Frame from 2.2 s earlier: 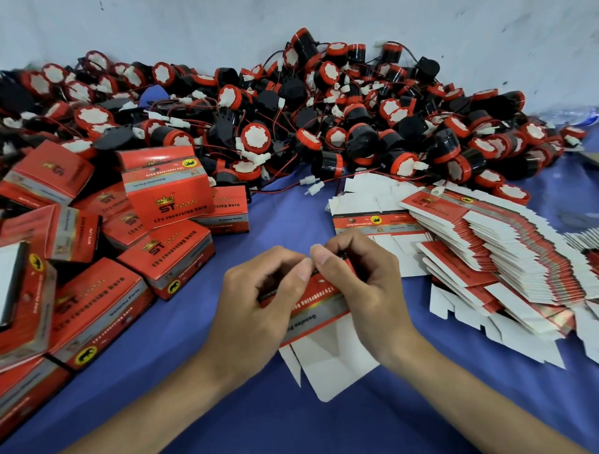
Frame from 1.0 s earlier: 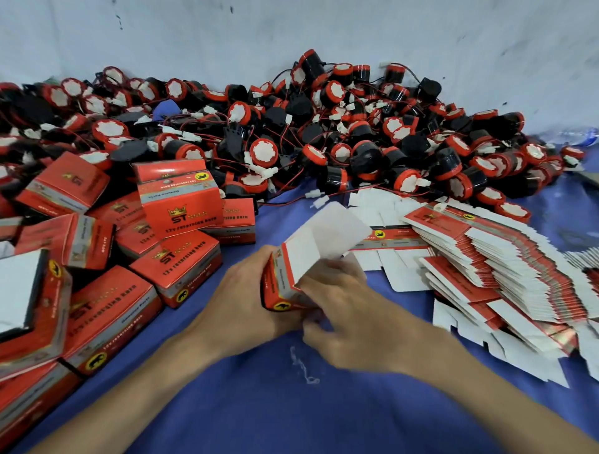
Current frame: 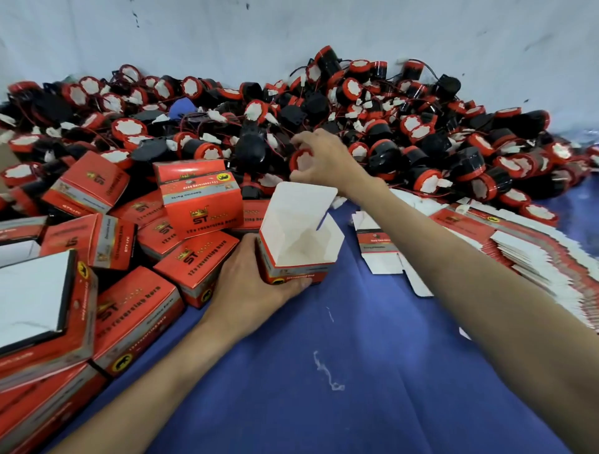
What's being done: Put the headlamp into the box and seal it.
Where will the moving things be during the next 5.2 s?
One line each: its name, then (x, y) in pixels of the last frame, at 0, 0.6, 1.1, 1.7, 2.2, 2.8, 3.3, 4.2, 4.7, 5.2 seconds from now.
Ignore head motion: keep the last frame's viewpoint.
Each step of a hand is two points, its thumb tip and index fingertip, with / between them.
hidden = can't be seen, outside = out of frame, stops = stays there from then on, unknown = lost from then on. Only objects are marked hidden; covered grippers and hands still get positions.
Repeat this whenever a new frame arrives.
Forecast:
red cardboard box: (298, 239) (305, 244) (302, 249) (306, 249) (306, 280) (310, 248) (317, 262) (312, 258) (317, 259) (319, 262)
red and black headlamp: (302, 161) (464, 113) (323, 293) (337, 311) (299, 232) (300, 269) (308, 271) hidden hidden hidden
left hand: (312, 278)/(280, 245) (317, 285)/(284, 240) (320, 299)/(298, 242) (317, 297)/(295, 243) (327, 307)/(309, 263) (327, 304)/(305, 241) (321, 271)/(300, 256) (324, 284)/(309, 253) (321, 269)/(319, 259) (328, 281)/(316, 266)
right hand: (291, 172)/(295, 141) (439, 93)/(467, 64) (298, 265)/(309, 238) (328, 348)/(333, 273) (277, 248)/(313, 211) (289, 279)/(313, 258) (322, 267)/(309, 241) (303, 257)/(287, 248) (313, 255)/(306, 253) (310, 249)/(303, 245)

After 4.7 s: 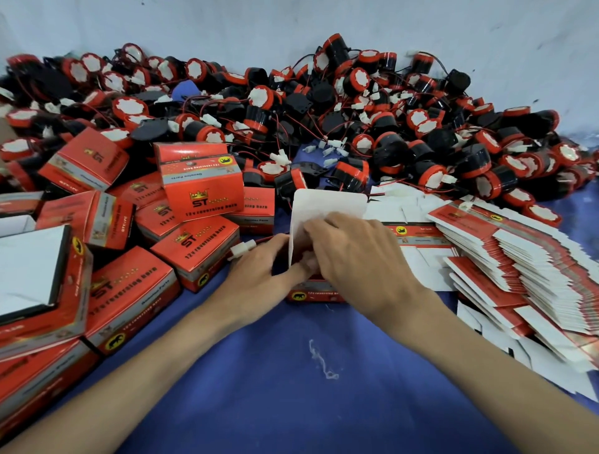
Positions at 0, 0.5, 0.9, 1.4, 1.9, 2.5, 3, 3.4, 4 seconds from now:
red cardboard box: (316, 248) (319, 250) (316, 247) (318, 251) (317, 251) (319, 250) (318, 255) (314, 259) (323, 270)
left hand: (319, 257)/(318, 248) (326, 270)/(314, 255) (319, 280)/(312, 249) (325, 279)/(313, 247) (327, 282)/(316, 254) (324, 284)/(311, 253) (307, 243)/(309, 249) (314, 247)/(319, 249) (328, 262)/(334, 245)
right hand: (312, 243)/(305, 241) (309, 238)/(303, 233) (308, 255)/(300, 235) (292, 244)/(291, 251) (285, 254)/(288, 242) (288, 262)/(288, 265) (309, 268)/(307, 279) (322, 281)/(335, 295) (355, 274)/(332, 268)

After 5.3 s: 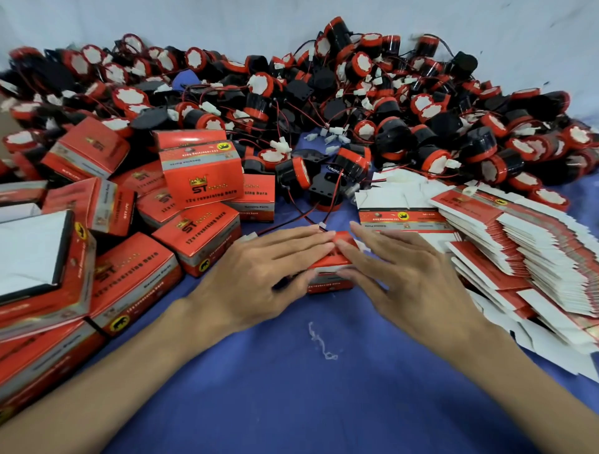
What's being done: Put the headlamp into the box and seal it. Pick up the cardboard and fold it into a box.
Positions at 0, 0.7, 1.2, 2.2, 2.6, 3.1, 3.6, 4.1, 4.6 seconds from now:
red cardboard box: (326, 262) (323, 260) (111, 141) (66, 187) stops
red cardboard box: hidden hidden hidden (315, 224) (322, 282) (332, 288) (349, 303) (314, 277) (332, 291)
left hand: (316, 266)/(330, 240) (319, 274)/(328, 249) (205, 188)/(214, 132) (287, 226)/(282, 185) (297, 247)/(314, 261) unknown
right hand: (342, 262)/(345, 241) (343, 268)/(336, 240) (411, 225)/(432, 192) (358, 283)/(342, 249) (317, 337)/(345, 205) (333, 308)/(354, 193) (357, 290)/(343, 218) (322, 311)/(313, 215) (376, 242)/(374, 213)

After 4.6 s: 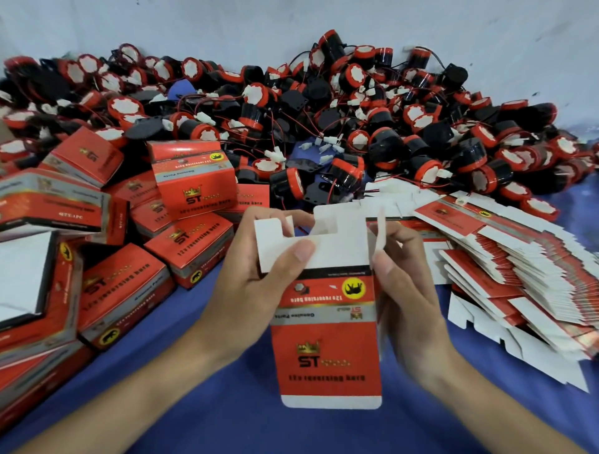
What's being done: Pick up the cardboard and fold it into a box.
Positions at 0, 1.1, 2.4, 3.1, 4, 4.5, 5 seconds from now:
red cardboard box: (323, 304) (335, 317) (331, 334) (336, 331) (327, 351) (355, 334) (331, 266)
left hand: (309, 242)/(300, 231) (300, 252)/(292, 232) (315, 234)/(326, 235) (307, 252)/(296, 286) (303, 256)/(302, 284) (349, 283)/(353, 282) (304, 270)/(344, 257)
right hand: (366, 256)/(365, 226) (363, 276)/(367, 248) (335, 269)/(321, 265) (360, 263)/(331, 259) (352, 268)/(343, 296) (388, 232)/(362, 226) (343, 260)/(371, 231)

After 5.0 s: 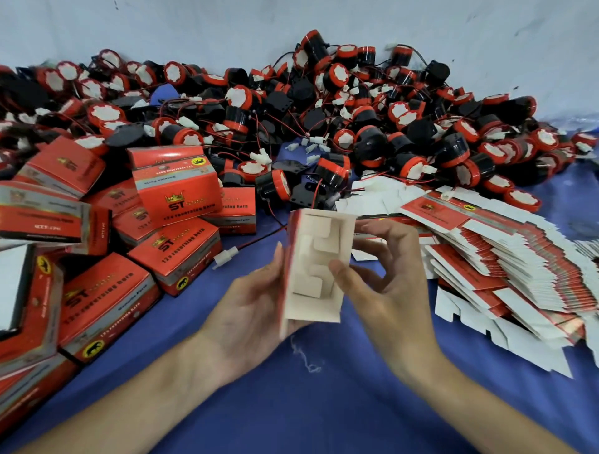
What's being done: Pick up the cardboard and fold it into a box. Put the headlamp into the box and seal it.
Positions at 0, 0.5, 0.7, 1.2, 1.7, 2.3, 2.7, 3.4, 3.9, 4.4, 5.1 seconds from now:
red cardboard box: (316, 267) (345, 263) (287, 236) (264, 224) (282, 234) (285, 240) (282, 240) (288, 247) (289, 246) (294, 250) (290, 242)
red and black headlamp: (306, 193) (306, 193) (305, 191) (305, 187) (364, 178) (279, 253) (270, 253) (275, 249) (275, 259) (282, 261) hidden
left hand: (291, 272)/(328, 257) (319, 310)/(306, 221) (335, 300)/(262, 207) (287, 259)/(241, 212) (299, 277)/(266, 218) (306, 284)/(274, 222) (309, 287)/(269, 225) (299, 291)/(280, 218) (291, 254)/(277, 228) (301, 266)/(290, 235) (297, 281)/(288, 233)
right hand: (327, 260)/(353, 230) (330, 248)/(347, 233) (290, 231)/(294, 278) (292, 213)/(299, 175) (341, 208)/(358, 147) (302, 238)/(243, 214) (281, 262)/(283, 234) (305, 234)/(287, 226) (317, 279)/(309, 217) (291, 220)/(298, 224) (267, 246)/(261, 240)

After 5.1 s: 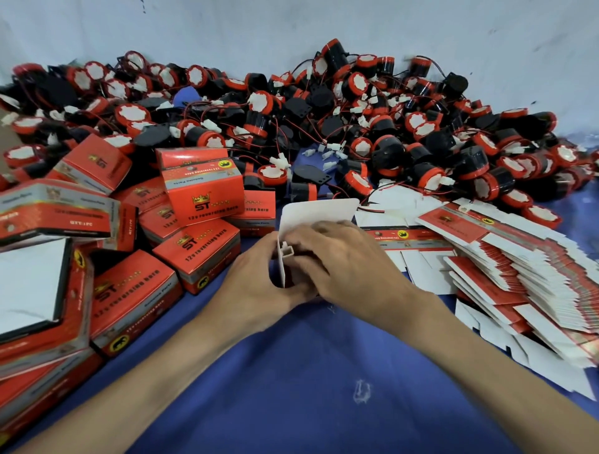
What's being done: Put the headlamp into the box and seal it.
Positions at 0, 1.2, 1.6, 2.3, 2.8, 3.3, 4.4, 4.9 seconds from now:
red cardboard box: (311, 248) (314, 249) (316, 248) (312, 259) (320, 275) (324, 283) (321, 287) (317, 271)
left hand: (316, 287)/(309, 239) (318, 305)/(307, 254) (328, 304)/(316, 250) (306, 252)/(312, 255) (318, 265)/(328, 238) (320, 272)/(326, 244) (331, 308)/(332, 269) (316, 284)/(330, 259)
right hand: (290, 251)/(283, 244) (306, 272)/(302, 268) (296, 270)/(290, 285) (307, 272)/(300, 282) (349, 275)/(336, 264) (353, 266)/(344, 245) (341, 292)/(343, 272) (377, 258)/(364, 248)

